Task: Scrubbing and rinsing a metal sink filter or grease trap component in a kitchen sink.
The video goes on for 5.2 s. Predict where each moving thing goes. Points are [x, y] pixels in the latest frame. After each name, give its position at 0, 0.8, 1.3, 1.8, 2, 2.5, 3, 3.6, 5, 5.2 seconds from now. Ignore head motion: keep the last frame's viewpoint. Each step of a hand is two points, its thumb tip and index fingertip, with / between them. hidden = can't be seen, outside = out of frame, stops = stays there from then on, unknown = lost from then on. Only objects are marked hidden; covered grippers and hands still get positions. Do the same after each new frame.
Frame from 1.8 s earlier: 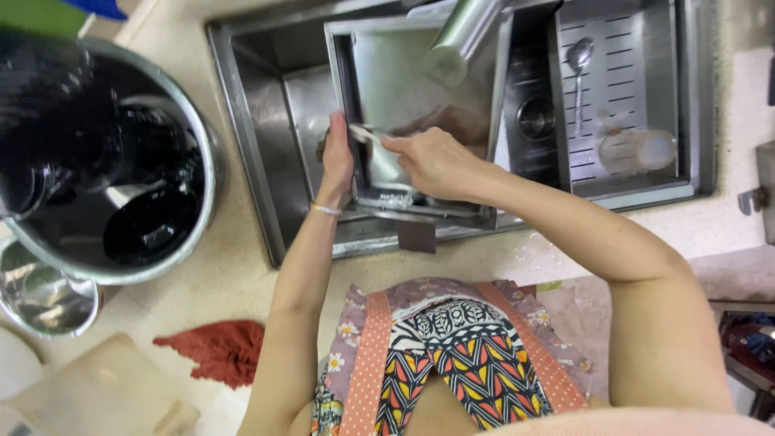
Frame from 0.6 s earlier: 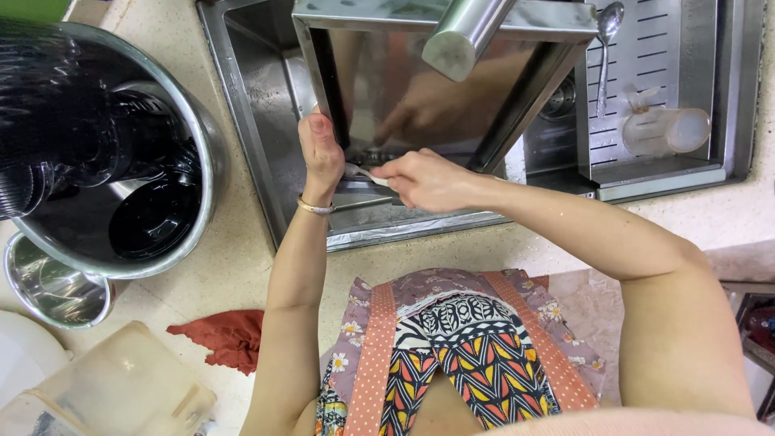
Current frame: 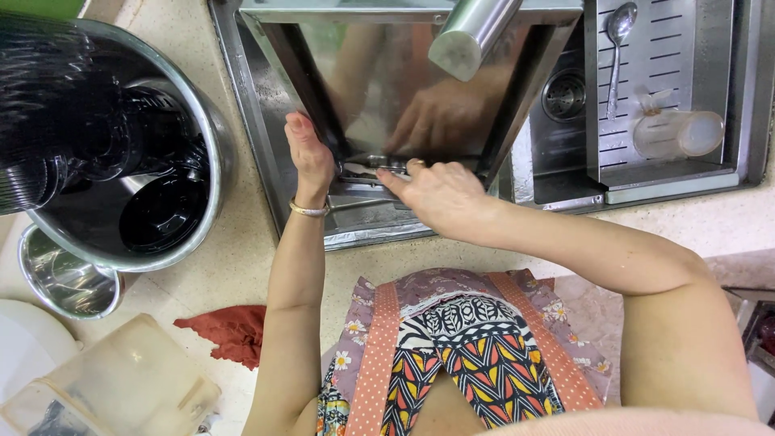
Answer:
square stainless steel tray: [406, 91] [404, 94] [437, 123] [436, 125] [438, 132] [442, 125] [424, 113] [430, 116] [497, 116] [497, 114]
white toothbrush: [378, 173] [391, 128] [379, 70] [392, 64] [394, 65] [398, 66] [403, 72] [380, 58] [546, 56] [555, 50]
left hand: [293, 123]/[311, 127] [317, 106]/[348, 109] [363, 119]/[377, 127] [359, 122]/[377, 131] [361, 123]/[377, 127] [366, 121]/[377, 120] [347, 111]/[368, 117] [353, 115]/[370, 127] [507, 87]/[475, 48] [501, 79]/[474, 52]
right hand: [422, 197]/[383, 170] [411, 146]/[391, 123] [385, 95]/[376, 80] [422, 95]/[401, 77] [426, 95]/[415, 74] [417, 97]/[401, 73] [422, 97]/[403, 82] [406, 96]/[383, 61] [554, 99]/[559, 56] [559, 95]/[562, 54]

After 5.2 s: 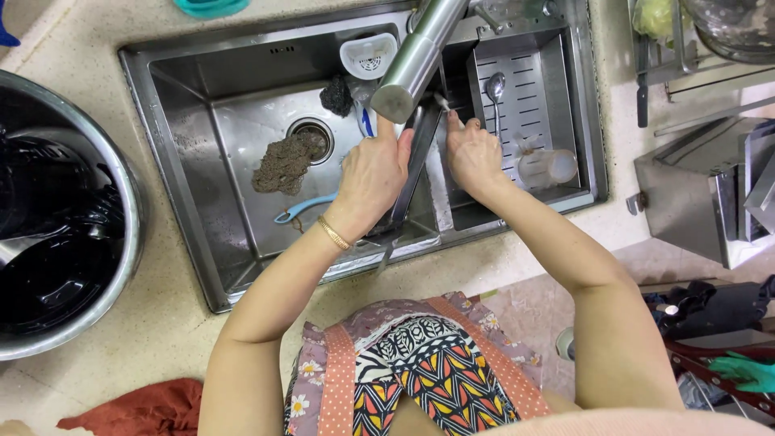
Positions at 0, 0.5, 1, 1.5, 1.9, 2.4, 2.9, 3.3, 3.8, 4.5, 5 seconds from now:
square stainless steel tray: [409, 157] [409, 144] [401, 148] [399, 150] [403, 148] [421, 141] [415, 140] [407, 148] [342, 140] [333, 158] [385, 177]
white toothbrush: [447, 109] [444, 105] [428, 105] [432, 110] [437, 157] [396, 200] [394, 204] [419, 198] [413, 197] hidden hidden
left hand: [410, 129]/[384, 108] [404, 116]/[371, 76] [400, 126]/[371, 93] [391, 122]/[358, 83] [390, 131]/[365, 103] [399, 165]/[374, 128] [401, 169]/[379, 130] [387, 163]/[365, 126] [318, 155]/[294, 128] [281, 156]/[286, 157] [317, 154]/[342, 159]
right hand: [455, 144]/[452, 112] [450, 148]/[450, 115] [428, 116]/[428, 98] [436, 132]/[434, 110] [451, 181]/[440, 159] [418, 217]/[397, 206] [412, 215]/[395, 203] [438, 208]/[421, 194] [429, 216]/[414, 196] [409, 88]/[411, 73] [341, 71]/[328, 84]

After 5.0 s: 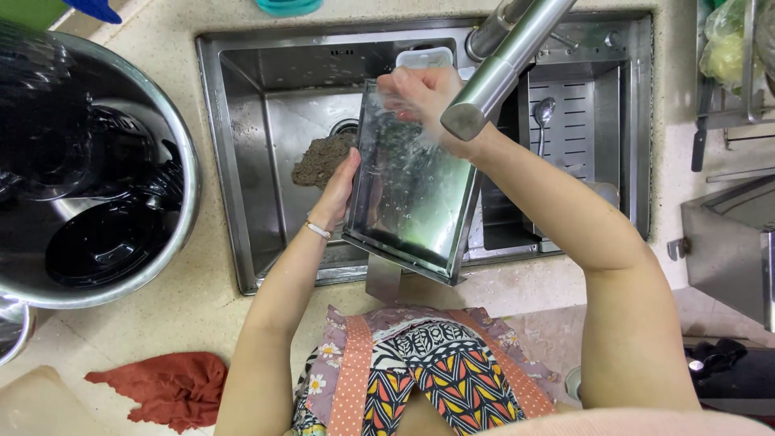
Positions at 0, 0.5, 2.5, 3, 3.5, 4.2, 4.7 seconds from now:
square stainless steel tray: [414, 182] [403, 150] hidden [321, 122] [316, 121] [453, 185] [453, 185]
yellow-handled sponge bottle brush: hidden hidden outside outside outside [462, 180] [438, 199]
carrot-shaped small brush: hidden hidden outside outside outside [516, 84] [467, 108]
left hand: [354, 150]/[376, 159] [340, 142]/[367, 144] unknown
right hand: [399, 70]/[382, 83] [436, 103]/[427, 86] outside outside unknown

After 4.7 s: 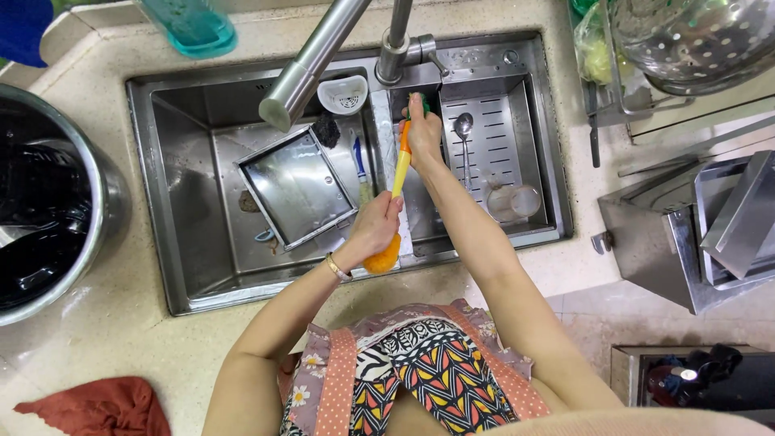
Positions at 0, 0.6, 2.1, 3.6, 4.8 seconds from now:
yellow-handled sponge bottle brush: [390, 218] [372, 212] [364, 204] [379, 201] [443, 185]
carrot-shaped small brush: [407, 133] [404, 135] [405, 159] [407, 141] [526, 179]
left hand: [399, 198]/[396, 211] [389, 202]/[386, 213] [381, 211]/[380, 225] [394, 185]/[393, 198] [456, 174]/[462, 182]
right hand: [415, 93]/[403, 114] [423, 95]/[400, 106] [418, 103]/[405, 107] [412, 78]/[406, 102] [557, 174]/[545, 177]

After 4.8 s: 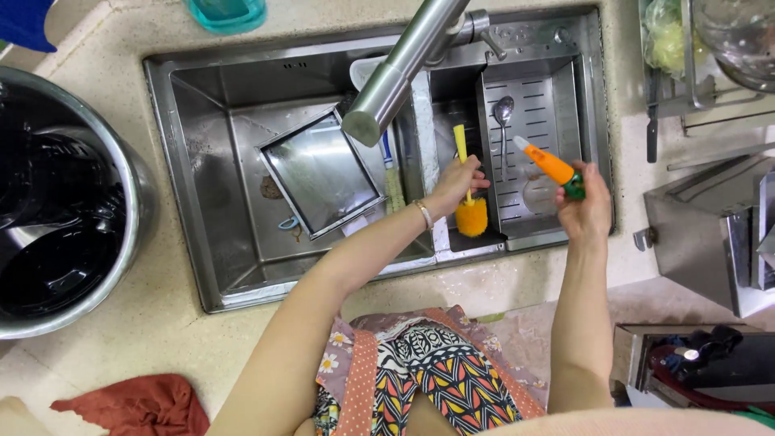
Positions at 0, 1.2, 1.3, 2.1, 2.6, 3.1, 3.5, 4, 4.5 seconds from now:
square stainless steel tray: [320, 173] [317, 153] [320, 147] [354, 144] [345, 146] [365, 134] [356, 120] [358, 125] [330, 116]
yellow-handled sponge bottle brush: [467, 188] [440, 183] stops
carrot-shaped small brush: [551, 166] [343, 157] [335, 143] [298, 96] [314, 129] [314, 200] stops
left hand: [474, 156]/[480, 164] [295, 156]/[298, 166] [283, 153]/[290, 160] [276, 146]/[302, 150] [274, 141]/[300, 146] [288, 139]/[299, 129] [266, 133]/[279, 127] [255, 142]/[265, 143] [220, 140]/[237, 104]
right hand: [586, 163]/[572, 164] [353, 171]/[346, 147] [343, 155]/[337, 130] [312, 122]/[307, 90] [323, 148]/[312, 123] [324, 209]/[321, 199] [323, 211]/[309, 192] [321, 208]/[304, 192] [312, 219]/[295, 194]

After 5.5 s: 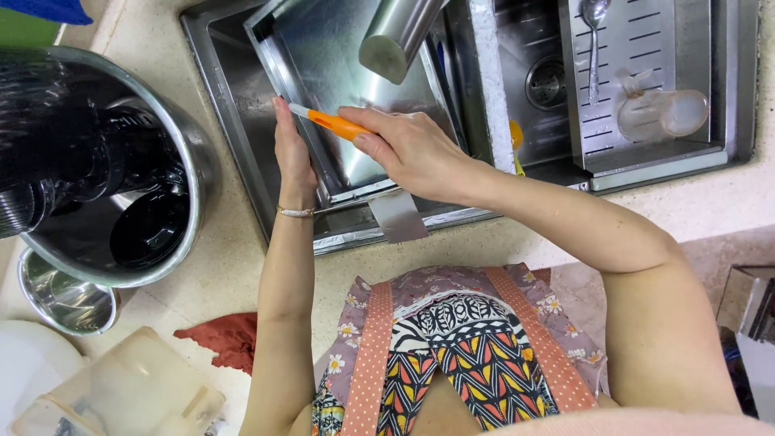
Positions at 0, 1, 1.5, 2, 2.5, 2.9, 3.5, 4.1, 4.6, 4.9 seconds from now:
square stainless steel tray: [354, 91] [391, 96] [431, 100] [426, 96] [433, 95] [432, 98] [493, 89] [494, 82] [498, 75] [493, 83]
carrot-shaped small brush: [341, 126] [424, 50] [490, 29] [478, 35] [493, 37] [476, 59] [502, 145] [504, 139] [516, 136] [510, 151]
left hand: [272, 99]/[302, 88] [347, 102]/[347, 118] [405, 95]/[387, 101] [398, 89]/[381, 98] [408, 89]/[389, 95] [412, 90]/[392, 92] [467, 140]/[438, 106] [467, 130]/[439, 94] [469, 135]/[442, 99] [461, 130]/[437, 96]
right hand: [363, 135]/[347, 104] [422, 76]/[419, 29] [486, 34]/[483, 31] [472, 52]/[473, 24] [487, 66]/[480, 10] [501, 97]/[491, 48] [508, 146]/[498, 145] [521, 144]/[506, 142] [520, 150]/[504, 139] [524, 155]/[508, 145]

